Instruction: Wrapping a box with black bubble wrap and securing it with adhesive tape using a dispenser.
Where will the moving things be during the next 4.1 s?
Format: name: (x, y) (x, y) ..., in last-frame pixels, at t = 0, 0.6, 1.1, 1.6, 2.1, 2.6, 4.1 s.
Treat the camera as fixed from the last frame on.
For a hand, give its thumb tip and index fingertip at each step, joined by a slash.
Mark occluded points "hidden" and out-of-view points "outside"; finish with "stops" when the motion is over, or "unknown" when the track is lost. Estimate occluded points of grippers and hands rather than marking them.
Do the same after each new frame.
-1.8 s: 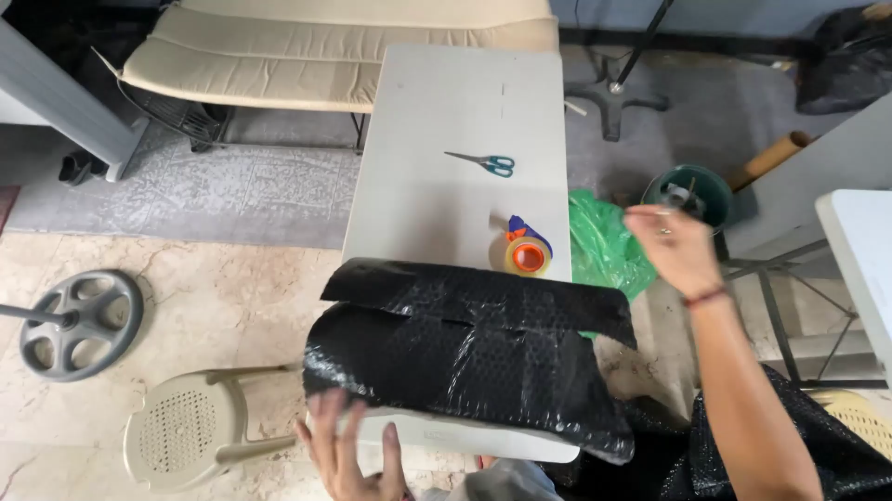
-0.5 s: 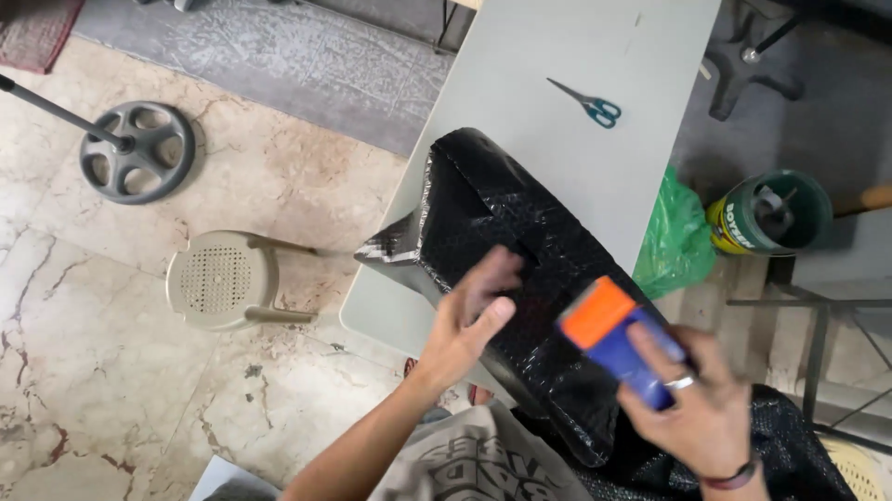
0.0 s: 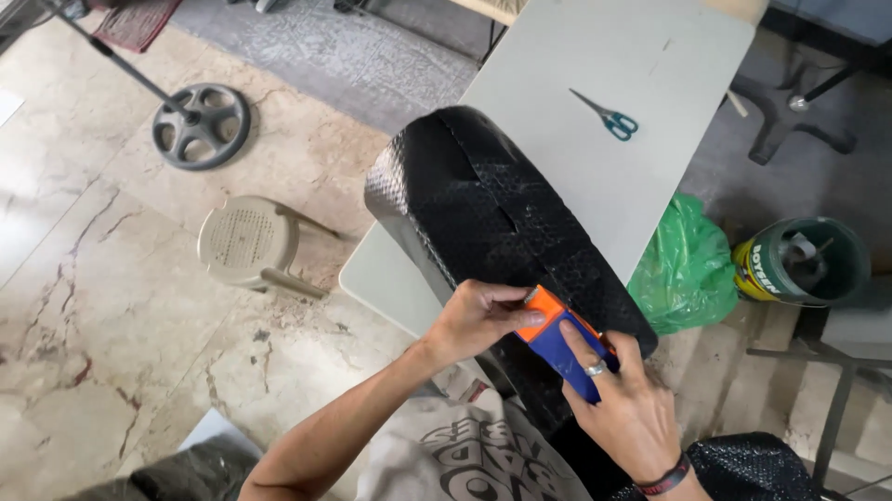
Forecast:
box wrapped in black bubble wrap: (509, 250) (509, 250) (511, 249) (510, 250) (506, 247) (505, 246) (535, 272)
blue and orange tape dispenser: (569, 345) (604, 339) (587, 288) (574, 286) (592, 312) (638, 356) (641, 278)
left hand: (542, 320)/(552, 299) (457, 183)/(472, 179) (480, 146)/(484, 141) (444, 160)/(456, 102) (553, 228)/(536, 172) (603, 302)/(587, 223) (391, 253)/(368, 239)
right hand: (574, 375)/(567, 326) (593, 366)/(610, 315) (578, 304)/(587, 263) (563, 297)/(571, 260) (585, 332)/(592, 286) (619, 353)/(626, 319) (651, 268)/(649, 283)

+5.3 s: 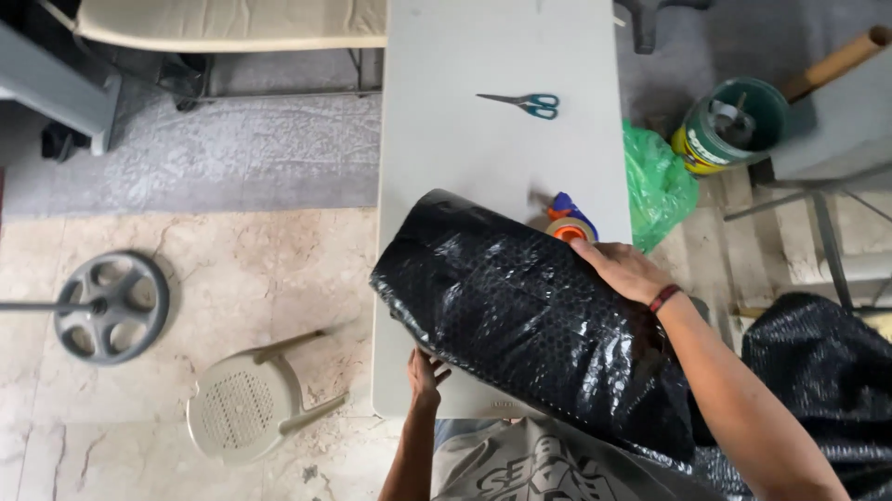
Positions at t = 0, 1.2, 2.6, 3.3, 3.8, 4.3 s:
box wrapped in black bubble wrap: (530, 320) (653, 353) (534, 319) (449, 299) (420, 301) (421, 295)
left hand: (419, 337)/(428, 339) (769, 346)/(738, 336) (599, 424)/(598, 398) (419, 318)/(438, 299) (422, 308)/(433, 290) (355, 334)/(350, 318)
right hand: (572, 240)/(579, 258) (640, 357)/(635, 342) (685, 366)/(678, 350) (447, 191)/(457, 206) (440, 271)/(450, 282) (422, 177)/(449, 164)

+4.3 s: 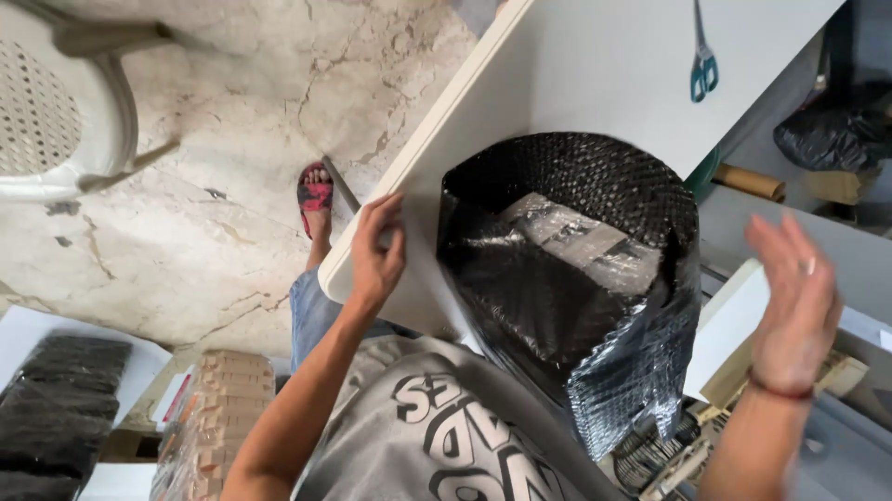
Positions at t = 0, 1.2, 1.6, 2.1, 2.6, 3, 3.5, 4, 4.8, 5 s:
box wrapped in black bubble wrap: (571, 292) (634, 344) (595, 339) (526, 327) (506, 334) (507, 328) (495, 324) (480, 323) (495, 315) (491, 313)
left hand: (395, 223)/(401, 197) (481, 250)/(471, 224) (476, 302)/(485, 285) (477, 313)/(476, 300) (483, 297)/(451, 256) (474, 296)/(472, 287) (477, 296)/(471, 288) (465, 380)/(480, 330) (440, 367)/(444, 370) (497, 371)/(507, 335)
right hand: (827, 271)/(790, 221) (692, 322)/(719, 298) (666, 320)/(663, 296) (501, 255)/(533, 252) (502, 302)/(518, 298) (454, 310)/(480, 264) (479, 340)/(505, 300) (530, 294)/(555, 291) (537, 268)/(565, 267) (533, 275)/(549, 271)

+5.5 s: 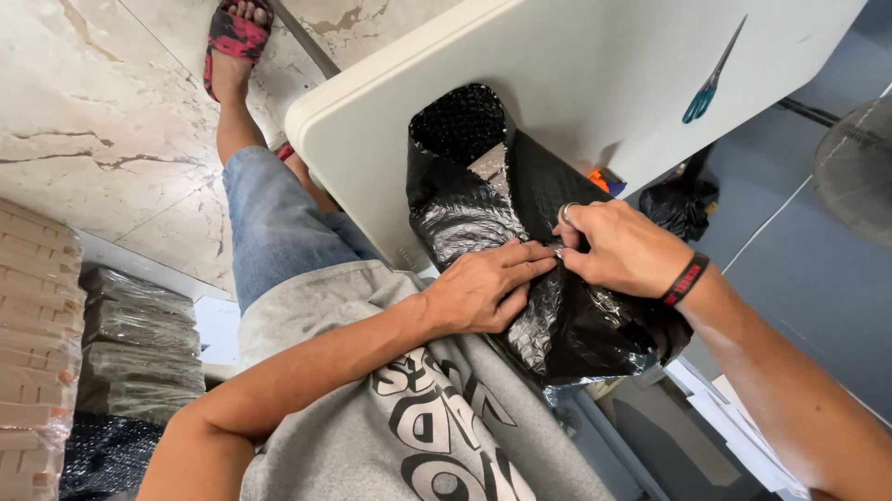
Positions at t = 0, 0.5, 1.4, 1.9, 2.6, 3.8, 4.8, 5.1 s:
box wrapped in black bubble wrap: (544, 257) (524, 250) (520, 255) (525, 258) (579, 283) (532, 280) (513, 256) (511, 258)
left hand: (525, 285)/(557, 261) (519, 282)/(547, 262) (497, 190)/(501, 189) (476, 195)/(479, 195) (499, 217)/(504, 219) (564, 378)/(562, 367) (536, 316)/(546, 330) (541, 325)/(542, 317)
right hand: (562, 257)/(571, 250) (544, 231)/(540, 228) (534, 262)/(542, 251) (525, 266)/(535, 250) (505, 223)/(516, 219) (535, 350)/(548, 329) (533, 338)/(535, 331) (535, 339)/(533, 333)

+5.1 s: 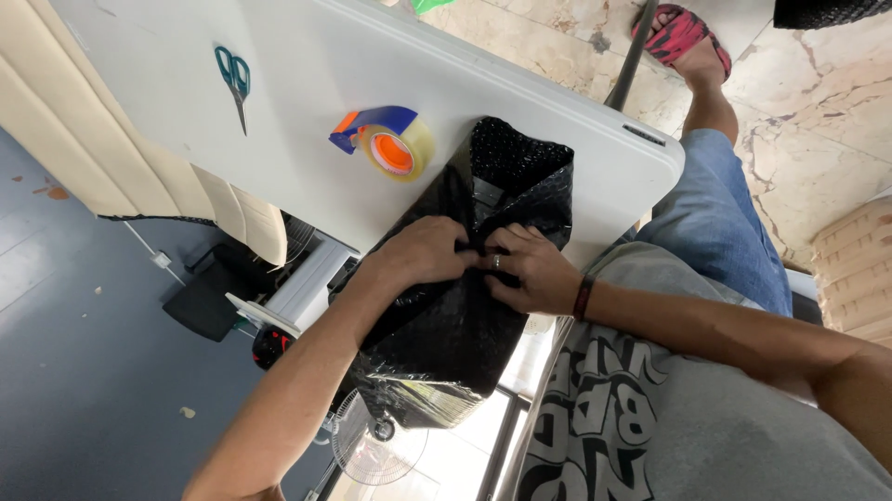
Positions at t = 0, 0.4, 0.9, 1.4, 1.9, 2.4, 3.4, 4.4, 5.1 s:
box wrapped in black bubble wrap: (457, 285) (458, 282) (460, 279) (462, 307) (441, 305) (441, 305) (441, 305) (441, 305) (433, 293)
blue and orange tape dispenser: (383, 141) (383, 141) (383, 141) (393, 138) (286, 231) (268, 482) (339, 443) (364, 386) (364, 386)
left hand: (467, 256)/(458, 257) (449, 235)/(439, 241) (456, 268)/(454, 257) (443, 264)/(430, 292) (84, 383)/(212, 259) outside/(205, 437) outside (404, 458)/(383, 449) (443, 364)/(441, 354)
right hand: (480, 281)/(480, 271) (474, 295)/(464, 262) (489, 282)/(471, 262) (398, 138)/(378, 104) (309, 250)/(182, 245) outside (319, 489)/(298, 453) outside/(281, 500) (347, 349)/(377, 317)

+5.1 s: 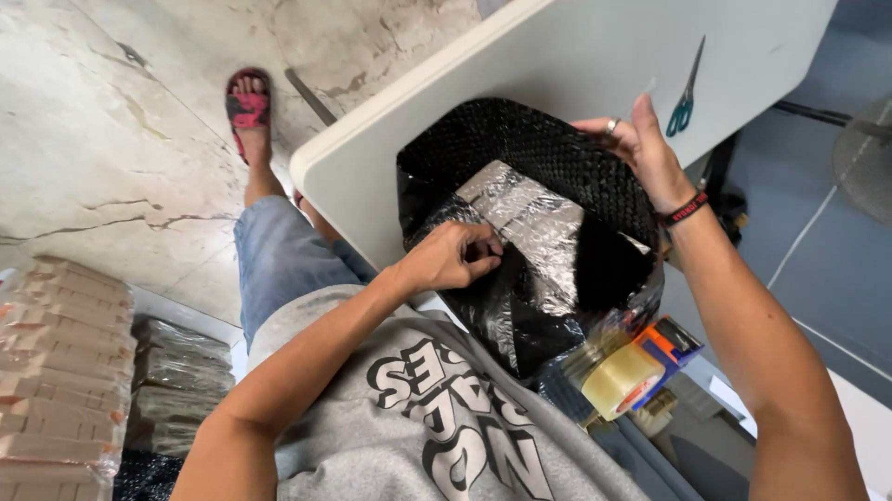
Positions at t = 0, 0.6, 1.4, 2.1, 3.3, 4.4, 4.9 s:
box wrapped in black bubble wrap: (530, 250) (530, 241) (537, 238) (532, 252) (530, 256) (538, 265) (541, 267)
left hand: (498, 265)/(500, 255) (540, 295)/(553, 293) (531, 302)/(542, 266) (517, 263)/(513, 228) (493, 280)/(502, 275) (525, 240)/(521, 239) (518, 231)/(521, 234)
right hand: (653, 98)/(574, 123) (672, 108)/(566, 141) (613, 160)/(573, 111) (586, 173)/(538, 185) (617, 243)/(553, 260) (553, 195)/(518, 221) (546, 213)/(529, 231)

